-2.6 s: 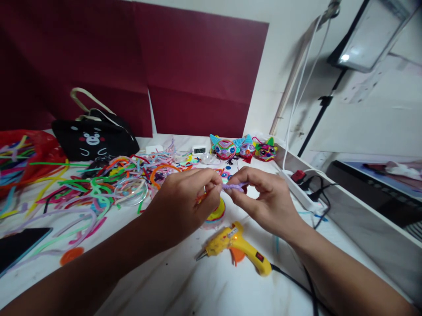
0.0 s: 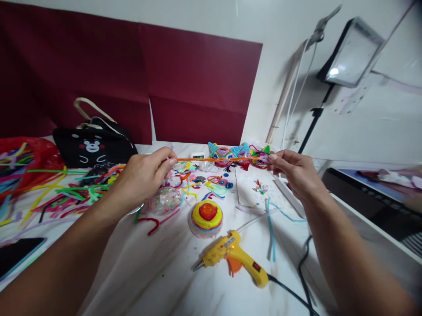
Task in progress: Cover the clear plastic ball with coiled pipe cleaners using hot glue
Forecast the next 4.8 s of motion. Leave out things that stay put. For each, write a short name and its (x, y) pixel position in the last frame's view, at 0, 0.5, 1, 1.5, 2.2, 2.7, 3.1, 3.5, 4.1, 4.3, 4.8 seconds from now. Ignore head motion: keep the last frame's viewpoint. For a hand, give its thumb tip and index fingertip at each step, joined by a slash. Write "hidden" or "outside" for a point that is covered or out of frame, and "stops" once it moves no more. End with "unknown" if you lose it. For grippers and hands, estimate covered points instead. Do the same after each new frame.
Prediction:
orange pipe cleaner with purple end: (221, 160) (221, 160) (219, 179) (232, 181) (231, 190) (242, 178) (244, 179) (239, 180) (233, 188) (247, 207) (237, 192)
clear plastic ball with colorful coils: (206, 219) (206, 219) (206, 219) (206, 219) (206, 219) (207, 218) (208, 217) (207, 217) (204, 196) (205, 198) (213, 198)
left hand: (174, 160)/(173, 166) (170, 158)/(170, 162) (191, 170)/(188, 181) (203, 185)/(208, 187) (205, 185)/(204, 197) (213, 213)/(204, 189) (213, 231)/(212, 206) (211, 233)/(210, 206) (206, 212)/(196, 175) (207, 213)/(195, 177) (208, 219)/(192, 173)
right hand: (265, 157)/(271, 164) (268, 158)/(275, 168) (242, 175)/(240, 170) (241, 180)/(243, 194) (237, 191)/(242, 205) (248, 175)/(254, 191) (249, 176)/(256, 192) (246, 178)/(251, 192) (234, 188)/(238, 192) (230, 195)/(232, 199) (238, 192)/(240, 197)

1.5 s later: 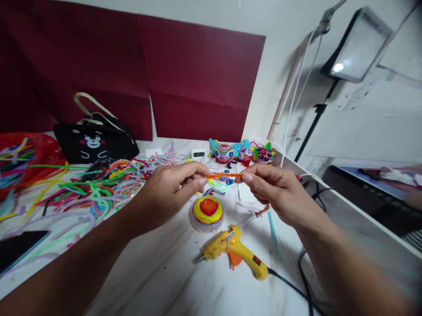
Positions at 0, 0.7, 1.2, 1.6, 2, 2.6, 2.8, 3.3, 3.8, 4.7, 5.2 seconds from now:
orange pipe cleaner with purple end: (233, 176) (233, 184) (241, 171) (242, 172) (238, 173) (233, 182) (247, 201) (238, 186) (252, 194) (247, 194) (259, 186)
clear plastic ball with colorful coils: (206, 213) (206, 213) (208, 213) (208, 212) (208, 212) (205, 191) (206, 193) (215, 193) (217, 193) (201, 187) (202, 181)
left hand: (205, 179)/(209, 182) (206, 179)/(205, 191) (214, 208)/(205, 184) (214, 226)/(212, 202) (212, 228)/(211, 201) (207, 207)/(197, 169) (208, 208)/(197, 172) (209, 214)/(193, 168) (196, 186)/(200, 192) (188, 185)/(194, 181) (192, 181)/(189, 184)
right hand: (243, 175)/(244, 189) (239, 184)/(243, 199) (250, 169)/(256, 185) (251, 170)/(258, 186) (247, 172)/(253, 186) (235, 183)/(239, 188) (231, 189)/(233, 194) (239, 186)/(241, 192) (242, 185)/(244, 190) (240, 188)/(240, 194) (240, 175)/(246, 181)

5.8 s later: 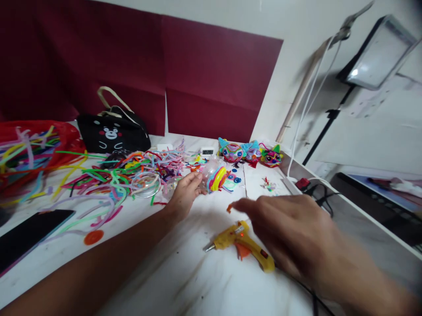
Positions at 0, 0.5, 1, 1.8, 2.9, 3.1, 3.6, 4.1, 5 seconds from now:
orange pipe cleaner with purple end: (231, 207) (243, 201) (254, 195) (232, 204) (242, 210) stops
yellow hot glue gun: (240, 238) (240, 238) (240, 238) (240, 238) (239, 237) (238, 237) (232, 248) (223, 257) (250, 201)
left hand: (208, 175)/(204, 179) (212, 180)/(209, 182) (211, 179)/(206, 182) (199, 178)/(196, 179) stops

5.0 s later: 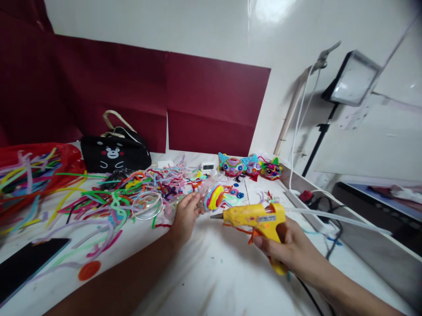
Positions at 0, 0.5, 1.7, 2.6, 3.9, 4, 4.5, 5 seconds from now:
clear plastic ball with colorful coils: (211, 195) (214, 195) (226, 201) (230, 205) stops
yellow hot glue gun: (258, 219) (259, 222) (268, 231) (267, 235) (266, 235) (265, 237) (268, 231) (269, 230)
left hand: (204, 194)/(201, 198) (207, 195)/(204, 198) (218, 203)/(218, 207) (226, 212)/(222, 211) stops
right hand: (251, 236)/(253, 231) (249, 231)/(245, 229) (260, 240)/(260, 234) (259, 242)/(257, 235) (261, 244)/(260, 235) (261, 245)/(259, 236) (262, 241)/(262, 234) (263, 239)/(264, 236)

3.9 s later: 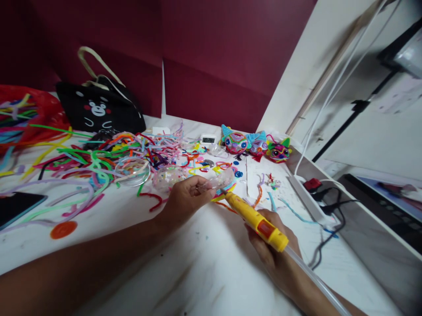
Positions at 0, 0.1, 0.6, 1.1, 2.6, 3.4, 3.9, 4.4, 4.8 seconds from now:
clear plastic ball with colorful coils: (222, 183) (222, 183) (220, 185) (220, 184) (220, 182) (221, 182) (214, 173) (207, 169) (208, 169)
yellow hot glue gun: (258, 222) (257, 224) (261, 218) (263, 217) (269, 209) (271, 208) (275, 204) (234, 258) (237, 248)
left hand: (215, 192)/(210, 191) (216, 193)/(211, 191) (215, 192)/(209, 191) (215, 192)/(209, 190) (213, 191)/(207, 190) (212, 191)/(206, 189) (207, 180)/(199, 180) (203, 175)/(196, 175) (204, 177)/(198, 177)
right hand: (250, 229)/(251, 220) (250, 231)/(250, 222) (252, 227)/(253, 220) (254, 225)/(256, 222) (259, 219)/(260, 218) (259, 220)/(259, 215) (258, 212)/(256, 214) (235, 285)/(236, 276) (243, 263)/(256, 266)

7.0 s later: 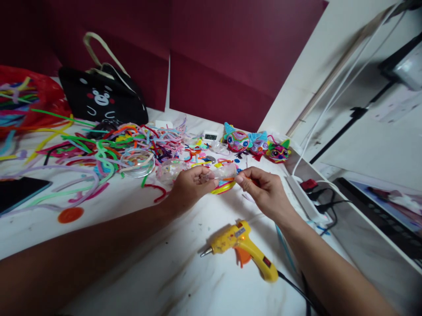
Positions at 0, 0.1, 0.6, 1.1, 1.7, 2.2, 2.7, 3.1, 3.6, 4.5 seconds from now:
clear plastic ball with colorful coils: (223, 177) (223, 177) (225, 180) (222, 181) (222, 180) (223, 180) (224, 179) (225, 180) (227, 183) (231, 188)
right hand: (234, 176)/(237, 185) (234, 176)/(236, 186) (232, 181)/(237, 187) (234, 183)/(236, 188) (236, 180)/(241, 183) (239, 176)/(244, 181) (239, 177)/(245, 180) (240, 180)/(250, 176) (243, 184)/(252, 175) (249, 190)/(251, 185)

